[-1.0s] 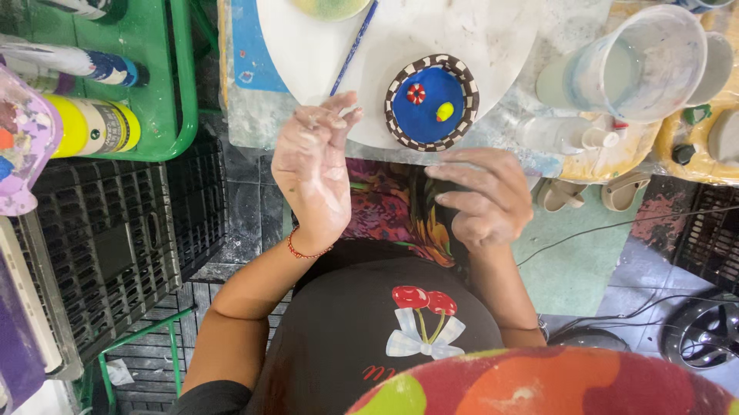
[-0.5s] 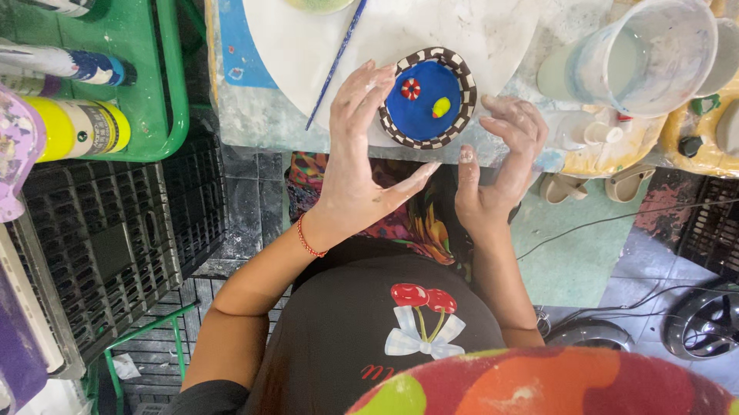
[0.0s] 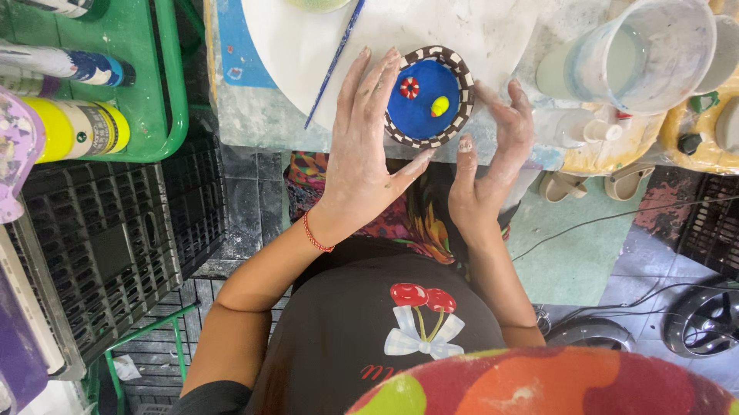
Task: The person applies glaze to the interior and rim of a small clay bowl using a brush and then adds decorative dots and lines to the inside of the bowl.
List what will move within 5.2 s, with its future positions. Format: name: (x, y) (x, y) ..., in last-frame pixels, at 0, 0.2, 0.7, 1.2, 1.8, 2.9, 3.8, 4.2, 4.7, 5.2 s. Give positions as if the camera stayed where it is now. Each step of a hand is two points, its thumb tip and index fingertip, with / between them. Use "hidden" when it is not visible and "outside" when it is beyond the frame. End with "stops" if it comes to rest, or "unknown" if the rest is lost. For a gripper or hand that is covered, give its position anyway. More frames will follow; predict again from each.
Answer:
small checkered clay bowl with blue interior: (425, 97) (422, 101) (421, 102) (412, 90) (415, 80) (415, 73) (413, 83) (418, 87) (427, 95) (430, 98)
left hand: (430, 152)/(387, 70) (433, 150)/(388, 69) (429, 147)/(399, 95) (428, 138)/(369, 69) (407, 129)/(408, 113) (415, 141)/(387, 37) (425, 138)/(385, 45) (426, 138)/(390, 51) (432, 149)/(403, 76) (436, 151)/(407, 85)
right hand: (466, 137)/(498, 105) (463, 142)/(490, 109) (462, 136)/(462, 114) (456, 137)/(462, 117) (483, 122)/(459, 124) (435, 109)/(468, 65) (545, 123)/(525, 98) (537, 129)/(543, 107) (390, 157)/(435, 136) (375, 169)/(432, 128)

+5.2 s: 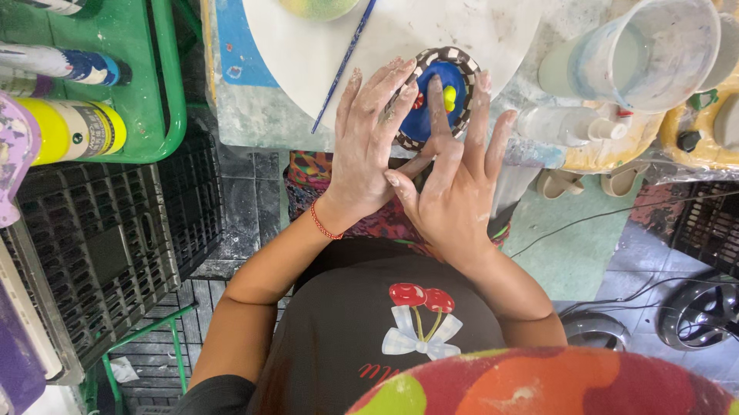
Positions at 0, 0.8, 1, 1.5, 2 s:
left hand: (439, 151)/(412, 85) (433, 143)/(386, 71) (439, 140)/(389, 67) (430, 164)/(419, 81) (426, 164)/(418, 81)
right hand: (380, 170)/(437, 128) (534, 180)/(513, 178) (553, 175)/(522, 193) (417, 194)/(423, 130) (416, 194)/(421, 133)

